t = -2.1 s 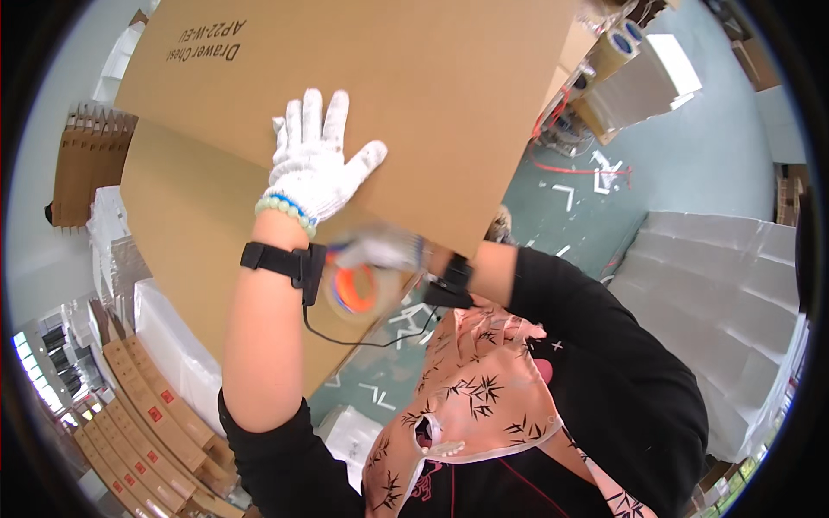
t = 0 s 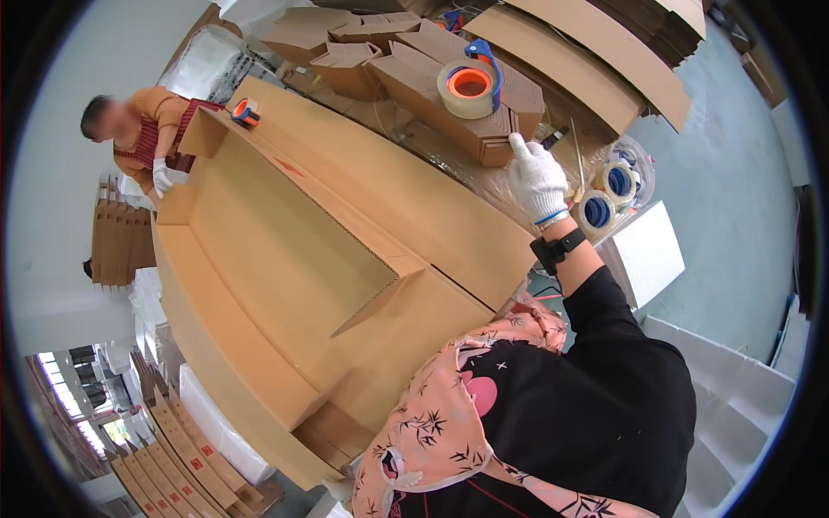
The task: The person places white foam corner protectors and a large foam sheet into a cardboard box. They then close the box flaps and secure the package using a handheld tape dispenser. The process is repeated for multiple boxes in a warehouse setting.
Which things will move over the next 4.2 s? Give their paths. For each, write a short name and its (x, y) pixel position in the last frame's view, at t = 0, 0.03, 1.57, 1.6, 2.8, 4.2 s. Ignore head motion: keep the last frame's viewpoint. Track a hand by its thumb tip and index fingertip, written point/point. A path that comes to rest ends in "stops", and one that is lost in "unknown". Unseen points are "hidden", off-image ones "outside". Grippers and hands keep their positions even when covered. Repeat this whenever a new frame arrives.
printed cardboard box: (272, 278) (272, 279) (247, 342) (244, 344) (242, 343) (265, 267)
left hand: (324, 474)/(317, 478) (325, 473)/(318, 477) (305, 400)/(291, 386) (305, 399)/(291, 384) (298, 402)/(280, 385) (287, 431)/(274, 426)
right hand: (516, 164)/(515, 142) (516, 166)/(516, 145) (379, 228)/(382, 216) (374, 226)/(381, 215) (366, 272)/(356, 274) (619, 108)/(621, 107)

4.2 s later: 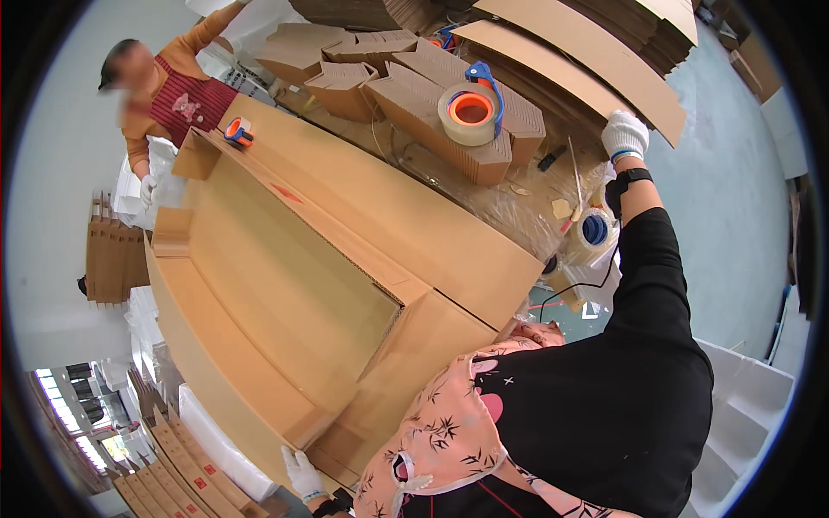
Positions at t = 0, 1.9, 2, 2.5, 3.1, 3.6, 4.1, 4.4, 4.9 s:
printed cardboard box: (266, 291) (262, 271) (261, 257) (292, 233) (300, 222) (258, 265) (275, 309) (258, 332) (259, 347)
white foam corner protector: hidden hidden hidden (693, 500) (680, 513) (675, 466) (550, 400) (286, 436) (298, 434)
white foam corner protector: hidden hidden hidden (699, 507) outside (710, 460) (584, 375) (281, 361) (307, 387)
left hand: (297, 453)/(283, 447) (321, 412)/(304, 400) (321, 402)/(302, 390) (313, 393)/(296, 380) (299, 384)/(276, 376) (294, 389)/(277, 387) (323, 413)/(308, 411) (332, 415)/(319, 413) (318, 435)/(298, 428)
right hand: (614, 124)/(616, 123) (448, 412)/(451, 389) (517, 412)/(527, 399) outside unknown

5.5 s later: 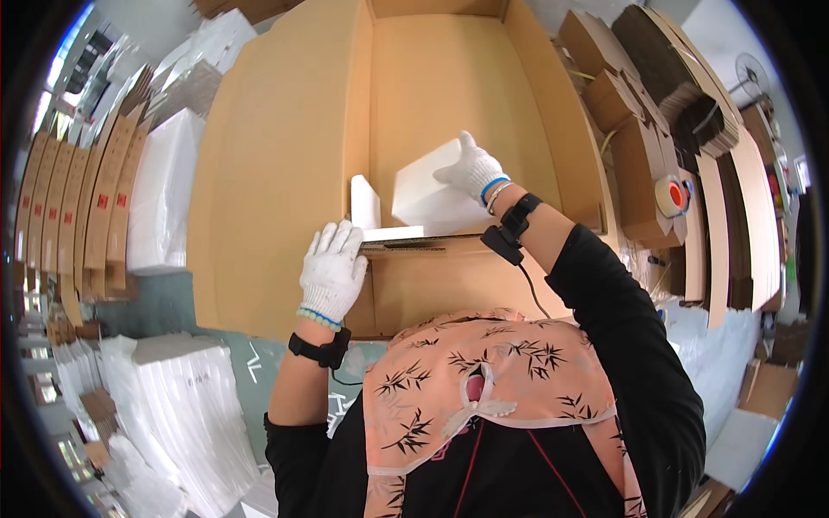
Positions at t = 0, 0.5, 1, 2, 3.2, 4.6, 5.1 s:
printed cardboard box: (421, 123) (432, 134) (438, 112) (442, 115) (399, 90) stops
white foam corner protector: (434, 192) (585, 202) (554, 193) stops
small flat foam square: (656, 367) (656, 367) (664, 366) (694, 267) (467, 213) stops
long cardboard strip: (715, 233) (715, 233) (715, 233) (715, 233) (715, 233) (728, 253) (653, 220)
left hand: (357, 259)/(355, 232) (360, 262)/(359, 233) (347, 263)/(351, 236) (352, 266)/(356, 230) (397, 294)/(405, 260) (622, 387)/(637, 374) unknown
right hand: (443, 175)/(467, 133) (564, 228)/(559, 214) (639, 366)/(661, 372) (679, 316)/(698, 310) (628, 357)/(633, 340) (713, 366)/(717, 360) (666, 409)/(672, 389)

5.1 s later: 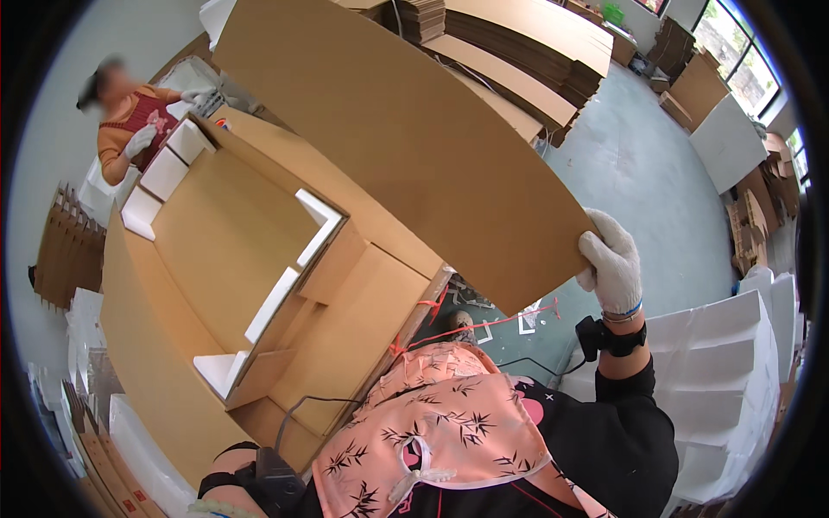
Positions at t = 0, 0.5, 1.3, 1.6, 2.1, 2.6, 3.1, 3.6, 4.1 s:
long cardboard strip: (408, 142) (236, 185) (152, 379) (167, 385) (177, 379) (149, 304) (165, 309) (245, 300) (264, 307)
right hand: (583, 234)/(569, 215) (400, 185)/(385, 181) (336, 185)/(334, 195) (356, 161)/(355, 175) (379, 138)/(341, 149) (313, 186)/(282, 181) (316, 186)/(269, 152) (303, 181)/(290, 151) (323, 242)/(321, 240)

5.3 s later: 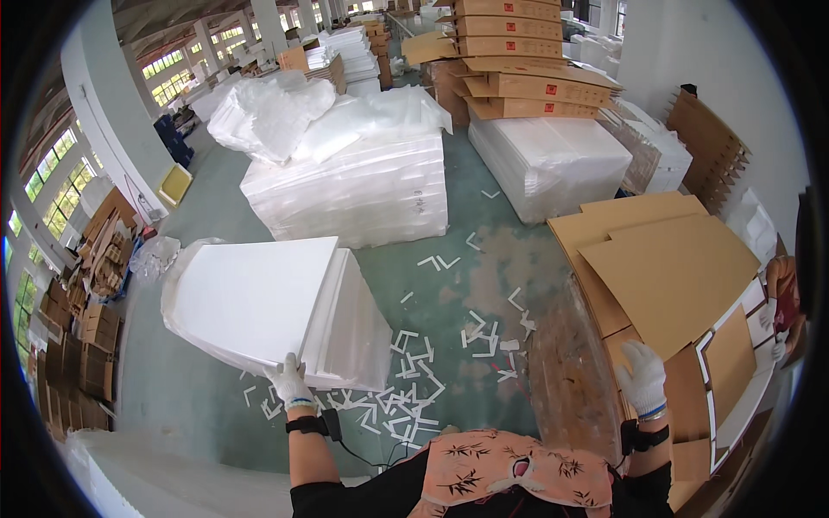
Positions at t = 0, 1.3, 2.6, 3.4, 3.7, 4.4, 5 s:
printed cardboard box: (706, 337) (706, 337) (706, 337) (706, 337) (706, 337) (694, 332) (728, 356)
long cardboard strip: hidden (712, 384) (680, 416) (665, 416) (666, 423) (666, 425) hidden
large white foam sheet: (253, 298) (752, 405) hidden (738, 369) (718, 372) (712, 360) hidden
left hand: (286, 352)/(280, 353) (693, 406)/(700, 395) (677, 405)/(701, 394) (675, 412)/(696, 400) (683, 410)/(701, 399) (577, 328)/(572, 317) (589, 324)/(573, 316)

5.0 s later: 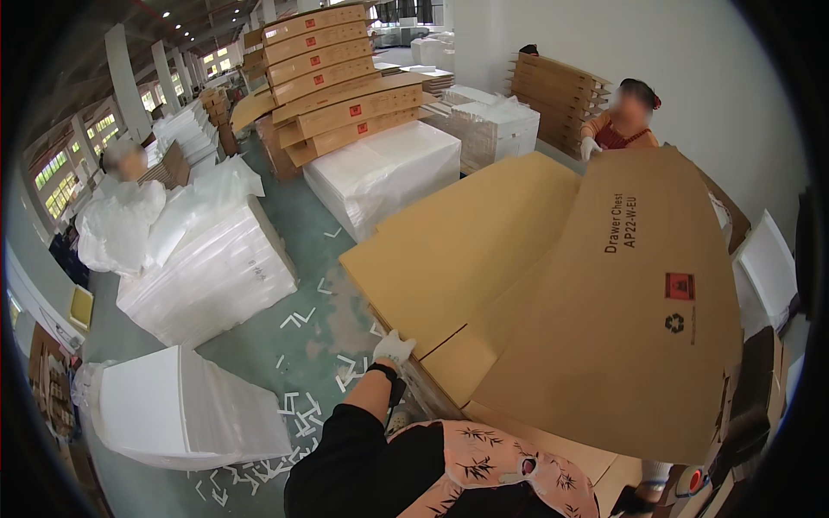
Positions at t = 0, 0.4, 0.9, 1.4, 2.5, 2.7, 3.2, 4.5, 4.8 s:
printed cardboard box: (622, 304) (589, 297) (362, 85) stops
flat cardboard box blank: (460, 272) (460, 272) (460, 272) (460, 272) (526, 308) (524, 309) (535, 308) (525, 293) (528, 287)
left hand: (414, 340)/(400, 336) (398, 338)/(397, 334) (382, 333)/(384, 332) (356, 341)/(358, 340) (378, 340)/(379, 338) (382, 330)/(382, 325) (374, 299)/(380, 302) (386, 291)/(389, 296) (389, 275)/(384, 281)
right hand: (651, 440)/(665, 422) (587, 513)/(606, 499) (508, 409)/(515, 392) (458, 397)/(470, 374) (488, 351)/(498, 352) (500, 348)/(509, 350) (503, 347)/(511, 351) (522, 342)/(531, 346) (522, 350)/(529, 354)

